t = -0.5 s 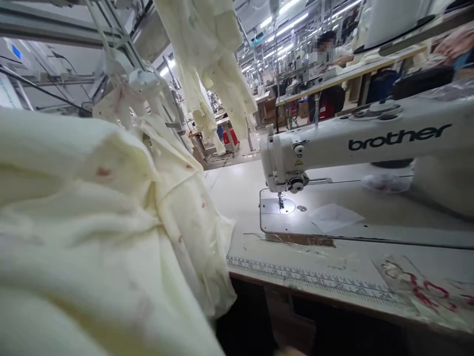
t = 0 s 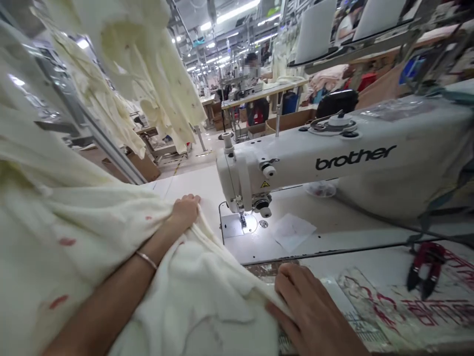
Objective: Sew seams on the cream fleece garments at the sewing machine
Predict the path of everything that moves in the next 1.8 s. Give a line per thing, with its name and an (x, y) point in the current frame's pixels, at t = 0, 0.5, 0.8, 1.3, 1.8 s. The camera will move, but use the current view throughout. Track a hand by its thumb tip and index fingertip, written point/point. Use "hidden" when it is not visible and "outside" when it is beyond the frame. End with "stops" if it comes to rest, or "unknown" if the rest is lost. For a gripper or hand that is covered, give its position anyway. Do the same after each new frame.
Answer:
cream fleece garment with pink spots: (126, 252) (151, 254) (155, 255) (155, 251) (159, 251)
left hand: (195, 205)/(200, 205) (253, 292)/(241, 295) (256, 291)/(247, 291) (266, 295)/(263, 278) (270, 290)/(267, 277)
right hand: (274, 295)/(274, 296) (278, 317)/(268, 319) (289, 316)/(286, 327) (295, 295)/(293, 302) (290, 286)/(293, 286)

